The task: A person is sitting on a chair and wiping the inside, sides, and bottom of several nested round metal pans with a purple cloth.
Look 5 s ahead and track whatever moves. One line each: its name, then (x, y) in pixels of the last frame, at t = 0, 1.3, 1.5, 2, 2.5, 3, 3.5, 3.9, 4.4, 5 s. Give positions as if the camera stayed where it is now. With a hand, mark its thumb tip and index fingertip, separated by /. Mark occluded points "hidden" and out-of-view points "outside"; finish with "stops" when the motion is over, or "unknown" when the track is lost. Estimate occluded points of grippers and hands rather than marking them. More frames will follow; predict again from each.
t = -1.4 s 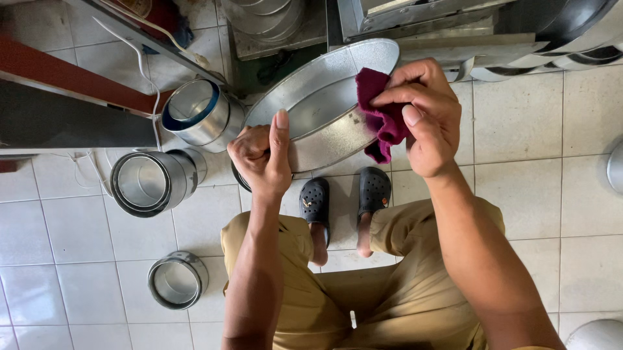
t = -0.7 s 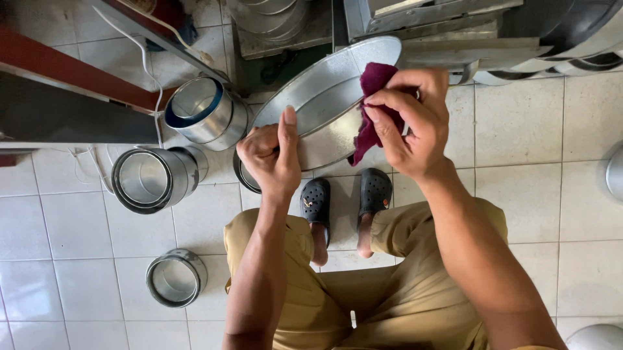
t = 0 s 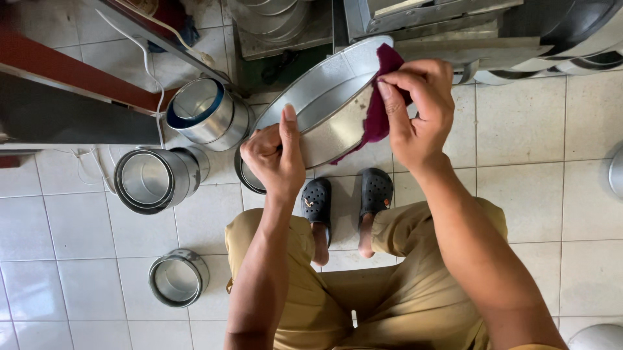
large round metal pan: (321, 107) (311, 110) (323, 111) (337, 119) (332, 115) (325, 124) (314, 124) (317, 124) (318, 124) (334, 117)
purple cloth: (385, 102) (329, 126) (343, 121) (345, 126) (340, 118) (352, 136) (346, 119) (356, 110) (352, 128) (360, 122)
left hand: (290, 117)/(280, 166) (285, 108)/(298, 159) (310, 130)/(291, 151) (313, 111)/(288, 157) (297, 106)/(283, 155) (313, 114)/(311, 158) (295, 109)/(298, 159) (275, 113)/(284, 159) (304, 111)/(298, 159) (330, 104)/(320, 148)
right hand: (385, 88)/(383, 84) (339, 114)/(312, 98) (342, 112)/(334, 91) (395, 110)/(372, 95) (369, 86)/(369, 67) (324, 142)/(342, 140) (310, 143)/(310, 122) (370, 85)/(384, 109) (312, 134)/(333, 137) (334, 114)/(355, 133)

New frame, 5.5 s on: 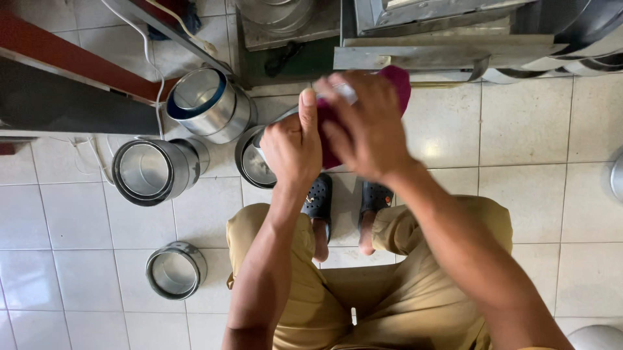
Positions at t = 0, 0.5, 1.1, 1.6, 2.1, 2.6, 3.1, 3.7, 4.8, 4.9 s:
large round metal pan: (331, 117) (328, 119) (324, 124) (332, 124) (332, 120) (327, 123) (332, 130) (324, 117) (333, 115) (329, 114)
purple cloth: (360, 112) (349, 117) (361, 112) (386, 97) (361, 109) (340, 121) (379, 106) (359, 103) (373, 100) (364, 98)
left hand: (311, 103)/(301, 150) (295, 103)/(300, 150) (292, 103)/(317, 145) (280, 100)/(281, 149) (286, 107)/(302, 146) (294, 97)/(290, 150) (304, 99)/(275, 144) (269, 104)/(295, 146) (332, 103)/(321, 142) (300, 101)/(312, 147)
right hand: (326, 129)/(323, 90) (316, 157)/(319, 106) (341, 140)/(347, 84) (379, 113)/(386, 41) (345, 127)/(354, 92) (313, 149)/(319, 108) (370, 84)/(399, 114) (354, 119)/(365, 106) (328, 108)/(332, 98) (322, 129)/(314, 85)

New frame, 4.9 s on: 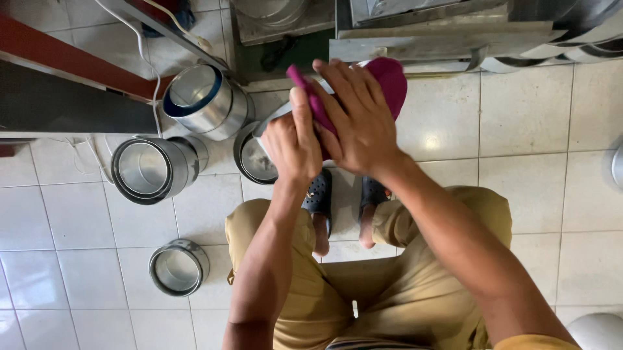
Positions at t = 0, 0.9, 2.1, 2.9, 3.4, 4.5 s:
large round metal pan: (326, 112) (326, 102) (334, 101) (331, 99) (334, 104) (322, 103)
purple cloth: (360, 95) (373, 84) (356, 82) (356, 86) (362, 87) (356, 89)
left hand: (297, 99)/(310, 145) (287, 121)/(316, 132) (270, 117)/(307, 144) (268, 110)/(298, 145) (272, 116)/(307, 148) (264, 119)/(312, 129)
right hand: (319, 127)/(311, 83) (384, 60)/(364, 74) (331, 152)/(315, 159) (325, 161)/(329, 160) (325, 156)/(314, 153) (380, 92)/(368, 83)

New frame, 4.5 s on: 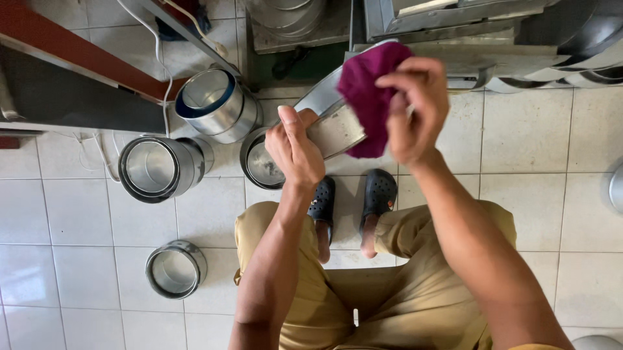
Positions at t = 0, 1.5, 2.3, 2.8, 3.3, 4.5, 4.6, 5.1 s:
purple cloth: (372, 95) (370, 95) (367, 95) (366, 101) (373, 97) (363, 106) (371, 100) (382, 111)
left hand: (283, 120)/(326, 132) (287, 123)/(318, 145) (301, 122)/(326, 138) (300, 124)/(327, 140) (298, 123)/(326, 140) (307, 123)/(324, 131) (297, 125)/(310, 147) (362, 110)/(340, 150)
right hand: (395, 99)/(384, 89) (367, 122)/(359, 108) (376, 98)/(374, 97) (348, 133)/(355, 122) (340, 139)/(338, 134) (332, 131)/(337, 75) (323, 137)/(318, 87) (373, 82)/(391, 121)

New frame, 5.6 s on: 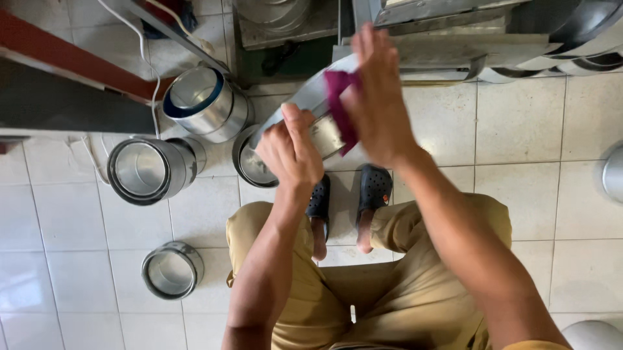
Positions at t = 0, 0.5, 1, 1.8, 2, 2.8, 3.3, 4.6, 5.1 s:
large round metal pan: (323, 112) (323, 113) (317, 97) (319, 82) (317, 84) (322, 82) (320, 79) (338, 91) (331, 101)
purple cloth: (346, 107) (338, 103) (358, 85) (325, 120) (345, 106) (335, 121) (343, 117) (349, 99) (378, 90)
left hand: (287, 115)/(318, 146) (259, 108)/(285, 143) (272, 114)/(313, 123) (272, 95)/(293, 133) (295, 87)/(294, 145) (291, 86)/(292, 143) (292, 92)/(292, 142) (322, 93)/(308, 139) (319, 96)/(311, 143)
right hand: (339, 88)/(360, 40) (330, 126)/(356, 52) (338, 109)/(379, 53) (325, 140)/(321, 137) (357, 111)/(352, 117) (320, 140)/(316, 139) (355, 102)/(355, 111) (342, 145)/(341, 134) (338, 116)/(321, 75)

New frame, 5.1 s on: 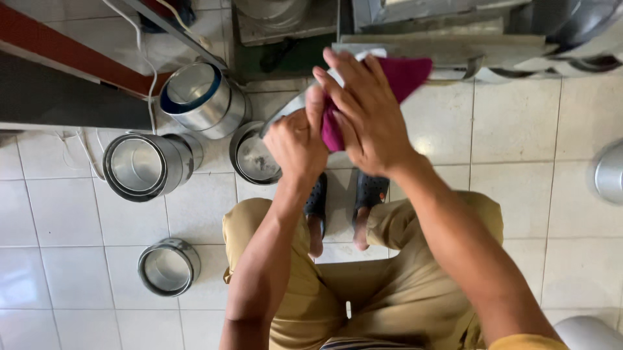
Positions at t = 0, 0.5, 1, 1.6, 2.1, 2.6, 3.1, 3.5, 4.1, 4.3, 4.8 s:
large round metal pan: (329, 102) (315, 106) (325, 110) (324, 114) (325, 117) (326, 113) (327, 114) (324, 115) (327, 111) (322, 111) (336, 109)
purple cloth: (375, 92) (345, 104) (341, 110) (348, 109) (358, 102) (372, 102) (355, 103) (353, 106) (359, 98) (370, 102) (385, 97)
left hand: (317, 98)/(309, 144) (302, 112)/(299, 150) (298, 109)/(301, 154) (296, 97)/(296, 154) (271, 101)/(284, 152) (315, 92)/(314, 139) (292, 92)/(288, 146) (292, 92)/(290, 149) (314, 103)/(302, 149) (308, 101)/(311, 142) (309, 97)/(304, 148)
right hand: (336, 117)/(320, 77) (332, 105)/(318, 66) (332, 116)/(329, 109) (347, 97)/(342, 101) (386, 73)/(364, 69) (332, 121)/(328, 89) (326, 125)/(313, 102) (329, 120)/(314, 90) (377, 100)/(359, 90) (340, 135)/(309, 100) (348, 115)/(323, 96)

